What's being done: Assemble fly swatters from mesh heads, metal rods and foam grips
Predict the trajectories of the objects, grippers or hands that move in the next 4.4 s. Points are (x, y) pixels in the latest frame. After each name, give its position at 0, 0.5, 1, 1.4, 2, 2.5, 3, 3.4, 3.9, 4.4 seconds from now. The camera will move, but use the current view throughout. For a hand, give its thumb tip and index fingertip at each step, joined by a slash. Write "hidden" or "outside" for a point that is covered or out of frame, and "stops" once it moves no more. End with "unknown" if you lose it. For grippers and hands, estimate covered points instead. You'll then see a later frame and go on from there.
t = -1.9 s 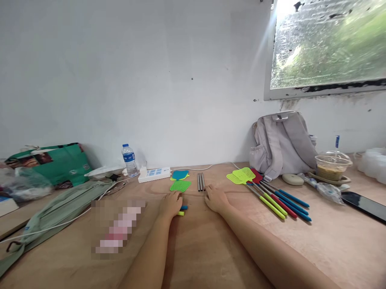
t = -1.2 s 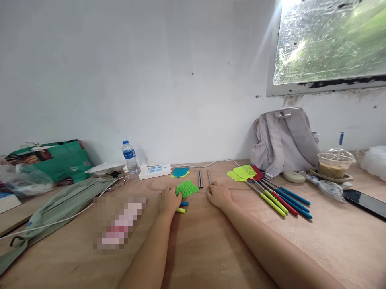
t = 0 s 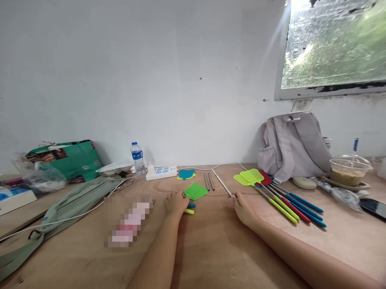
green mesh swatter head: (195, 191) (194, 189) (193, 188) (192, 185) (185, 171) (187, 173) (190, 181) (192, 182) (191, 182) (188, 184)
metal rod: (223, 184) (233, 192) (235, 194) (235, 195) (233, 196) (223, 202) (225, 196) stops
left hand: (187, 197)/(185, 199) (188, 196)/(185, 198) (185, 194)/(183, 196) (183, 191)/(182, 192) (178, 183)/(178, 185) (193, 186)/(191, 184) (202, 188)/(201, 187) stops
right hand: (233, 195)/(230, 199) (240, 200)/(236, 206) (241, 202)/(237, 207) (240, 201)/(236, 206) (237, 201)/(237, 204) (239, 201)/(234, 202) (242, 198)/(238, 199) stops

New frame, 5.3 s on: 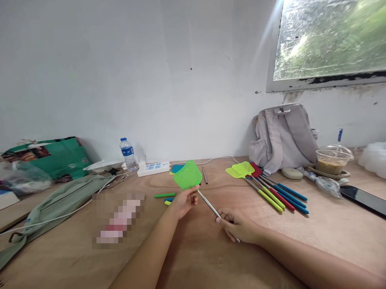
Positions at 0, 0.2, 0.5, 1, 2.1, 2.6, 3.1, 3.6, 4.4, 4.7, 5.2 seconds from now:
green mesh swatter head: (188, 175) (189, 176) (192, 177) (189, 172) (215, 152) (282, 165) (337, 238) (320, 211) (304, 196) (309, 200) (253, 165)
metal rod: (217, 214) (219, 214) (221, 214) (216, 210) (229, 193) (238, 195) (249, 204) (253, 205) (251, 208) (253, 201) (267, 181)
green foam grip: (165, 195) (165, 195) (165, 195) (165, 195) (169, 186) (191, 182) (211, 196) (224, 203) (225, 213) (230, 202) (287, 206)
left hand: (198, 187)/(197, 187) (201, 188)/(201, 188) (205, 189)/(205, 191) (202, 185)/(200, 193) (161, 192)/(167, 185) (190, 187)/(192, 180) (208, 200)/(215, 195) (218, 207)/(225, 201) (227, 217)/(235, 214) (218, 212)/(228, 199) (179, 192)/(182, 192)
right hand: (215, 221)/(216, 225) (217, 217)/(221, 224) (217, 216)/(223, 223) (214, 213)/(220, 219) (224, 199)/(231, 205) (226, 195)/(230, 196) (230, 196)/(233, 195) (230, 197)/(229, 198) (228, 200)/(221, 201) (230, 192)/(229, 198) (266, 184)/(266, 177)

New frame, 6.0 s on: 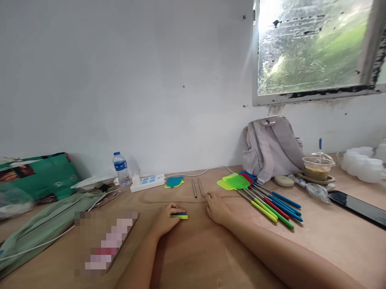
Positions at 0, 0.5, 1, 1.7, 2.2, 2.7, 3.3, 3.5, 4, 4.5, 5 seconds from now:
blue mesh swatter head: (174, 181) (174, 181) (174, 181) (174, 181) (174, 181) (174, 181) (174, 179) (173, 181) (167, 196) (156, 191) (190, 193)
yellow mesh swatter head: (174, 185) (174, 185) (174, 185) (174, 185) (174, 185) (174, 185) (174, 185) (177, 185) (172, 201) (164, 206) (164, 206)
metal rod: (201, 187) (203, 189) (210, 187) (208, 192) (213, 199) (224, 193) (243, 185) (241, 186) (243, 190) (233, 195) (214, 199)
blue foam grip: (179, 214) (179, 214) (179, 212) (178, 208) (183, 211) (204, 196) (219, 181) (220, 180) (228, 200) (241, 231) (237, 246)
left hand: (177, 218)/(186, 212) (186, 218)/(190, 211) (183, 214)/(190, 210) (187, 207)/(192, 203) (196, 212)/(201, 204) (167, 194)/(170, 193) (181, 185)/(184, 180) (180, 186)/(183, 183) (176, 202)/(176, 196) (157, 195)/(150, 187) (187, 197)/(181, 195)
right hand: (210, 204)/(204, 199) (213, 195)/(213, 193) (217, 192)/(215, 191) (198, 196)/(203, 194) (199, 198)/(196, 199) (212, 190)/(206, 195) (230, 187)/(225, 196) (229, 187)/(224, 196) (231, 188)/(226, 197) (232, 191)/(229, 200) (218, 209)/(216, 210)

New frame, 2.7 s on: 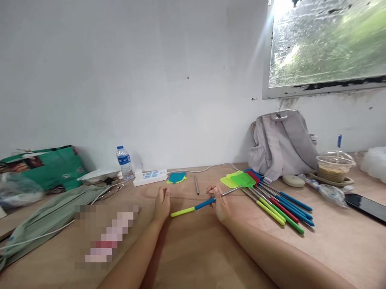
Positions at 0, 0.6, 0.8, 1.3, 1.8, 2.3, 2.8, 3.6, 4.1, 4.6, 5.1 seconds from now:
blue mesh swatter head: (177, 177) (177, 175) (176, 177) (169, 192) (158, 187) (191, 191) (176, 186) (182, 188) (176, 188) (181, 188) (181, 187)
yellow mesh swatter head: (176, 181) (176, 181) (180, 181) (174, 198) (163, 206) stops
metal rod: (228, 193) (249, 185) (246, 185) (249, 190) (237, 196) (217, 200) (205, 223) (204, 215) (206, 210) (210, 209) (209, 209)
blue foam grip: (204, 204) (224, 193) (225, 193) (230, 206) (243, 232) (243, 250) (239, 251) (224, 228) (226, 225) (227, 223) (228, 221)
left hand: (169, 191)/(172, 190) (184, 182)/(187, 177) (183, 183)/(185, 179) (178, 199)/(178, 193) (159, 192)/(152, 183) (188, 195)/(183, 193) (178, 190)/(176, 196) (186, 193)/(182, 194) (190, 195)/(184, 194) (196, 196)/(192, 196) (198, 195)/(192, 202)
right hand: (215, 189)/(209, 193) (234, 186)/(229, 195) (234, 186)/(228, 195) (236, 187)/(230, 196) (237, 190)/(233, 200) (221, 209)/(219, 210) (217, 235)/(206, 223) (214, 224)/(206, 214) (215, 219)/(210, 214) (216, 219)/(214, 217) (216, 216)/(214, 220)

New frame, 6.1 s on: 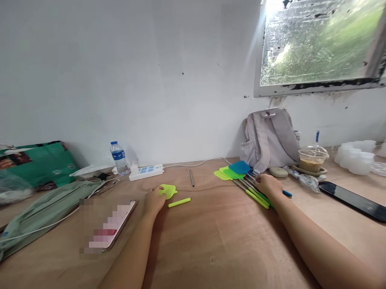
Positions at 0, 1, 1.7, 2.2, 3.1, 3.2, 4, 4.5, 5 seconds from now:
yellow mesh swatter head: (167, 191) (163, 193) (163, 193) (163, 193) (163, 193) (163, 193) (167, 191) (169, 191) (179, 193)
metal rod: (192, 177) (191, 179) (196, 185) (209, 178) (225, 179) (224, 179) (201, 188) (203, 184) (203, 197)
yellow foam grip: (179, 202) (179, 200) (188, 200) (205, 211) (207, 213) (207, 214) (204, 213) (205, 212) (220, 202)
left hand: (163, 194)/(163, 189) (186, 200)/(188, 199) (195, 201)/(193, 198) (202, 218)/(205, 215) (211, 211)/(208, 207) (210, 212)/(209, 207) (172, 197)/(167, 188) (174, 196)/(160, 187) (185, 201)/(173, 189)
right hand: (253, 180)/(255, 180) (191, 194)/(191, 188) (199, 191)/(200, 191) (218, 189)/(217, 192) (210, 196)/(210, 201) (211, 195)/(211, 201) (203, 209)/(207, 214) (205, 210)/(210, 211) (223, 204)/(221, 206)

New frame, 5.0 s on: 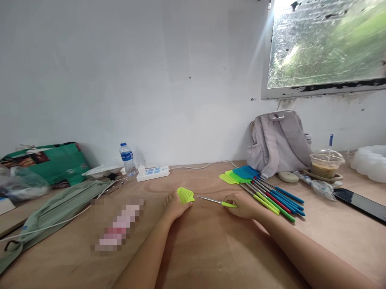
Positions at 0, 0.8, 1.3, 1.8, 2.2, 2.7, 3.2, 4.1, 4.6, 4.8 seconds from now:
metal rod: (210, 200) (208, 203) (206, 204) (203, 206) (209, 199) (208, 199) (208, 204) (209, 200) (211, 197) (211, 196)
yellow foam grip: (229, 206) (226, 208) (222, 208) (220, 210) (223, 203) (223, 203) (225, 208) (227, 199) (230, 197) (230, 196)
left hand: (191, 203)/(179, 191) (181, 195)/(175, 191) (182, 199)/(176, 191) (183, 194)/(176, 192) (181, 195)/(176, 193) (193, 204)/(196, 196) (191, 204)/(195, 200) (192, 207)/(195, 197) (182, 205)/(190, 196) (182, 200)/(182, 192)
right hand: (230, 207)/(228, 210) (226, 210)/(221, 209) (223, 211)/(219, 211) (222, 212)/(216, 211) (224, 204)/(223, 204) (225, 204)/(223, 206) (225, 213)/(223, 212) (227, 201)/(223, 200) (232, 200)/(227, 197) (232, 200)/(227, 197)

